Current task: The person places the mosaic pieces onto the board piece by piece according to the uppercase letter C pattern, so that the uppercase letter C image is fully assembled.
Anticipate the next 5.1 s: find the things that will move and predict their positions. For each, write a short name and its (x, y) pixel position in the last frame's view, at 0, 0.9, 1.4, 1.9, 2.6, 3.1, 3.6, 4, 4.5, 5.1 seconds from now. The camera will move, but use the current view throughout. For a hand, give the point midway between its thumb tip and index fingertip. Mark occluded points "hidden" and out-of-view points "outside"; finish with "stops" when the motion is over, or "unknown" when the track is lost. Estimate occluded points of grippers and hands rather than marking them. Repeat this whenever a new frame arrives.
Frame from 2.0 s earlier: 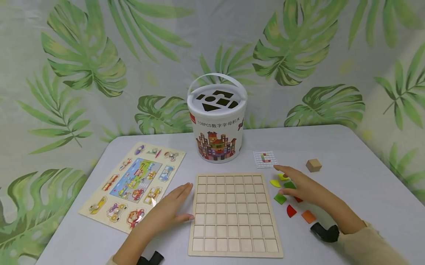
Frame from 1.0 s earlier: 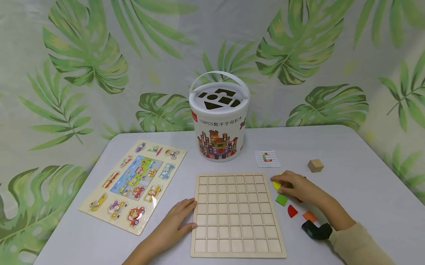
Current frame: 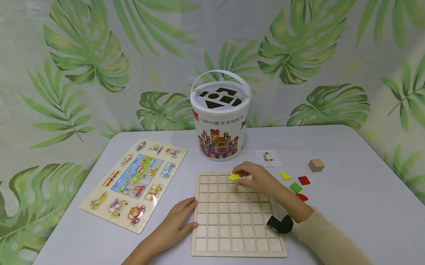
yellow quarter-circle tile: (234, 177) (223, 188) stops
red square tile: (304, 180) (304, 180) (304, 180) (304, 181) (304, 182) (300, 176) (269, 169) (240, 175) (233, 187) (232, 186)
right hand: (236, 178) (225, 187) (230, 181) (278, 173) (305, 182) (302, 177) (272, 169) (243, 175) (235, 187) (234, 186)

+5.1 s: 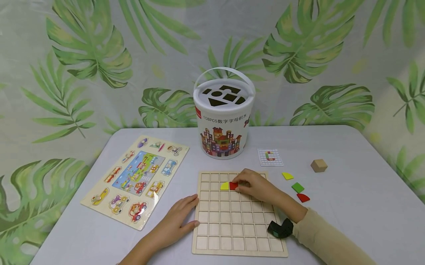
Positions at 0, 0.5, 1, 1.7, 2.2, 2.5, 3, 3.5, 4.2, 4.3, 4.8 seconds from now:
yellow quarter-circle tile: (288, 176) (288, 176) (288, 176) (286, 178) (283, 173) (270, 170) (244, 178) (244, 186) stops
right hand: (236, 185) (246, 177) (277, 171) (285, 177) (283, 172) (270, 170) (243, 178) (243, 184) (247, 181) (253, 179) (277, 189)

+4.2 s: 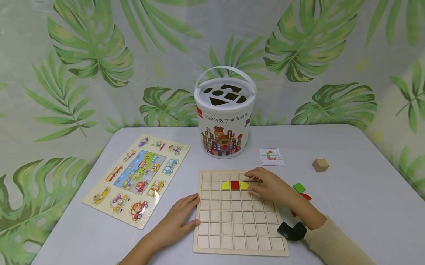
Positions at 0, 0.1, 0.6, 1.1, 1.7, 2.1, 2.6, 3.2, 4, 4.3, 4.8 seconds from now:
green square tile: (285, 199) (285, 199) (285, 199) (285, 199) (281, 195) (259, 186) (232, 190) (227, 195) stops
right hand: (248, 180) (254, 178) (279, 188) (282, 197) (280, 194) (260, 186) (233, 191) (229, 194) (228, 193) (239, 185) (276, 181)

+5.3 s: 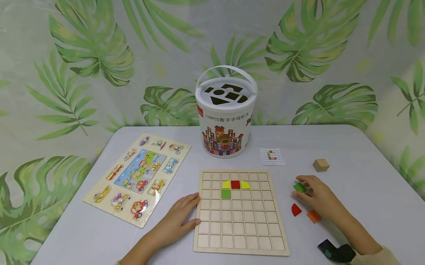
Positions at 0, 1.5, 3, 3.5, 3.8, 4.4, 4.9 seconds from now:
green square tile: (299, 188) (265, 182) (226, 204) stops
right hand: (295, 185) (267, 183) (229, 203) (239, 199) (263, 195) (293, 207) (292, 210)

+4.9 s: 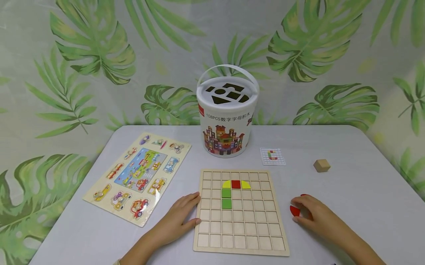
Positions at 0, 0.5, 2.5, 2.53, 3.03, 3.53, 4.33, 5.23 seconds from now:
red quarter-circle tile: (295, 211) (292, 209) (227, 214) stops
orange square tile: (314, 217) (314, 217) (314, 217) (314, 217) (314, 217) (314, 217) (311, 218) (271, 212)
right hand: (293, 210) (292, 210) (228, 215) (228, 215) (248, 208) (298, 209) (310, 217) (272, 212)

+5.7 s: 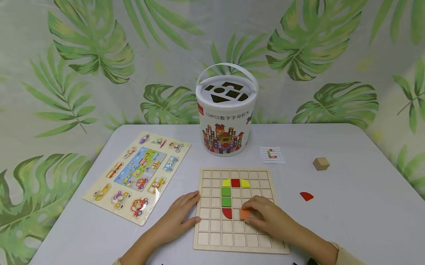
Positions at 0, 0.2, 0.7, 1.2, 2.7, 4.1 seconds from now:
red quarter-circle tile: (306, 196) (306, 196) (306, 196) (306, 196) (304, 198) (253, 212)
right hand: (245, 213) (240, 213) (239, 213) (264, 200) (301, 197) (253, 211)

